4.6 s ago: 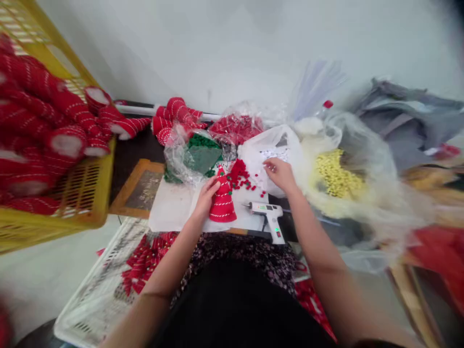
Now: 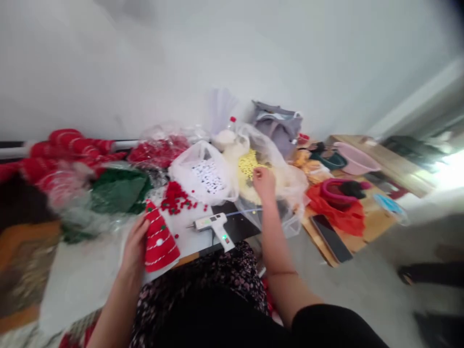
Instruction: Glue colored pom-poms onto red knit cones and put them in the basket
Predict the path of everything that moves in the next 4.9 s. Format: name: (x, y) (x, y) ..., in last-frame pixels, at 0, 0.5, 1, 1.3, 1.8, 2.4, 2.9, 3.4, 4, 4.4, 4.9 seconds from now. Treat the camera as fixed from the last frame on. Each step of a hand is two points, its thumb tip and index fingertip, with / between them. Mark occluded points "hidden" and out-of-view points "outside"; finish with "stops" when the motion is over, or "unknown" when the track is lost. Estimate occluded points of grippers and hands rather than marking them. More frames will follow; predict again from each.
red knit cone with pom-poms: (159, 243) (162, 241) (161, 240) (161, 240) (161, 240) (162, 243) (160, 240) (158, 238) (155, 238) (144, 241) (160, 240)
white pom-pom: (160, 243) (166, 243) (167, 242) (166, 241) (167, 242) (169, 242) (163, 240) (160, 240) (153, 240) (130, 247) hidden
small bunch of yellow pom-poms: hidden hidden hidden (160, 212) (152, 223) stops
left hand: (152, 218)/(148, 214) (154, 222)/(156, 213) (153, 222)/(156, 213) (152, 221)/(155, 213) (154, 221)/(157, 212) (155, 222)/(158, 213) (150, 221)/(153, 212) (147, 221)/(149, 213) (142, 221)/(149, 213) (126, 222)/(147, 212) (152, 221)/(151, 212)

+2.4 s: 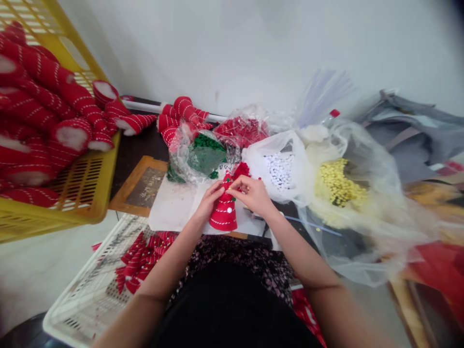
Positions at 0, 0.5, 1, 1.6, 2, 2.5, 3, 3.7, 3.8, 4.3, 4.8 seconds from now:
red knit cone with pom-poms: (224, 208) (222, 204) (222, 202) (219, 201) (211, 199) (223, 204) (225, 205) (225, 204) (224, 203) (224, 203) (224, 209)
white pom-pom: (229, 210) (224, 206) (222, 204) (217, 202) (202, 199) hidden hidden (233, 206) (231, 205) (227, 205) (227, 211)
left hand: (225, 189)/(227, 182) (222, 186)/(222, 180) (220, 185)/(220, 179) (215, 183)/(219, 179) (205, 178)/(218, 177) (224, 186)/(222, 179) (230, 188)/(227, 180) (225, 186)/(224, 180) stops
right hand: (226, 189)/(230, 191) (247, 187)/(248, 181) (235, 197)/(238, 188) (255, 188)/(249, 186) (250, 193)/(246, 197) (231, 205)/(228, 208) (231, 205)/(224, 208) (243, 195)/(236, 196) (248, 194)/(241, 195) (234, 205)/(230, 207) (239, 192)/(225, 188)

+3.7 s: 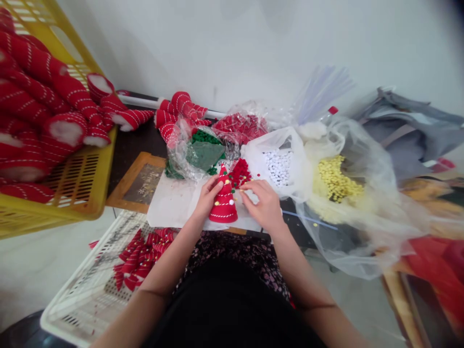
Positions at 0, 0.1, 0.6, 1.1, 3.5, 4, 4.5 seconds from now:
red knit cone with pom-poms: (223, 200) (223, 200) (222, 199) (223, 205) (200, 196) (204, 199) (205, 204)
white pom-pom: (231, 202) (229, 202) (225, 201) (226, 207) (194, 201) (201, 205) (206, 211)
left hand: (224, 182)/(223, 177) (223, 182)/(222, 177) (219, 181)/(221, 179) (220, 183)/(221, 179) (191, 169)/(195, 165) (197, 172)/(200, 166) (203, 178)/(204, 171)
right hand: (241, 191)/(235, 192) (246, 190)/(239, 191) (233, 201)/(229, 203) (238, 188)/(223, 184) (207, 195)/(209, 193) unknown

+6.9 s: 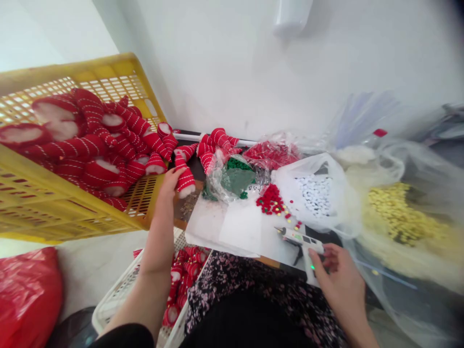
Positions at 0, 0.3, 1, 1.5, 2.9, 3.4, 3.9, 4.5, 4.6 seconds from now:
plain red knit cone: (184, 178) (207, 191) (239, 197) (244, 197) (256, 206) (260, 213) (262, 212) (262, 205) (261, 206)
white hot glue gun: (306, 246) (306, 246) (306, 246) (306, 246) (306, 246) (306, 246) (306, 246) (337, 244) (343, 243)
left hand: (184, 163)/(182, 166) (197, 174)/(206, 178) (243, 187)/(240, 192) (258, 198)/(248, 194) (260, 201)/(253, 195) (261, 197)/(258, 196) (264, 196)/(258, 193) (266, 187)/(262, 187) (266, 188)/(263, 187)
right hand: (311, 248)/(320, 247) (249, 236)/(251, 228) (257, 214)/(257, 211) (260, 216)/(260, 210) (274, 227)/(267, 221) (276, 225)/(270, 213) (296, 231)/(298, 227) (319, 249)/(337, 249) (322, 247)/(339, 247)

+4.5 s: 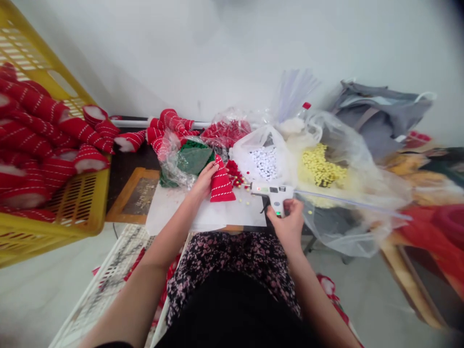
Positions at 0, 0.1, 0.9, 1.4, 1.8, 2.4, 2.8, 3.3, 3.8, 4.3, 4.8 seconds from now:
white hot glue gun: (274, 194) (277, 191) (255, 217) (257, 218) (256, 210) (255, 209) (258, 205) (256, 205) (245, 217) (242, 218) (254, 209)
left hand: (222, 165)/(219, 166) (222, 166)/(220, 166) (227, 171)/(227, 168) stops
right hand: (270, 207)/(283, 204) (272, 204)/(284, 202) (251, 224)/(251, 229) (254, 226)/(254, 223) (253, 217)/(250, 218) (251, 216)/(253, 214) (256, 212)/(255, 221) (255, 212)/(255, 220) (244, 224)/(245, 223) (241, 222)/(245, 224) (253, 215)/(252, 213)

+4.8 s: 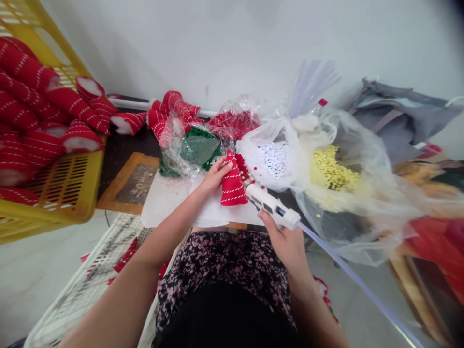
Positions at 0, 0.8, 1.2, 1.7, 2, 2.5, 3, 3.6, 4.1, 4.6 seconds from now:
white hot glue gun: (273, 207) (262, 200) (267, 203) (273, 197) (272, 198) (269, 193) (266, 192) (270, 184) (269, 185) (287, 214)
right hand: (263, 213)/(260, 211) (254, 205)/(252, 203) (257, 208)/(258, 209) (265, 202)/(262, 214) (263, 203)/(262, 216) (259, 199)/(257, 197) (256, 198)/(255, 196) (259, 192)/(257, 190) (257, 192)/(255, 190) (282, 214)/(289, 228)

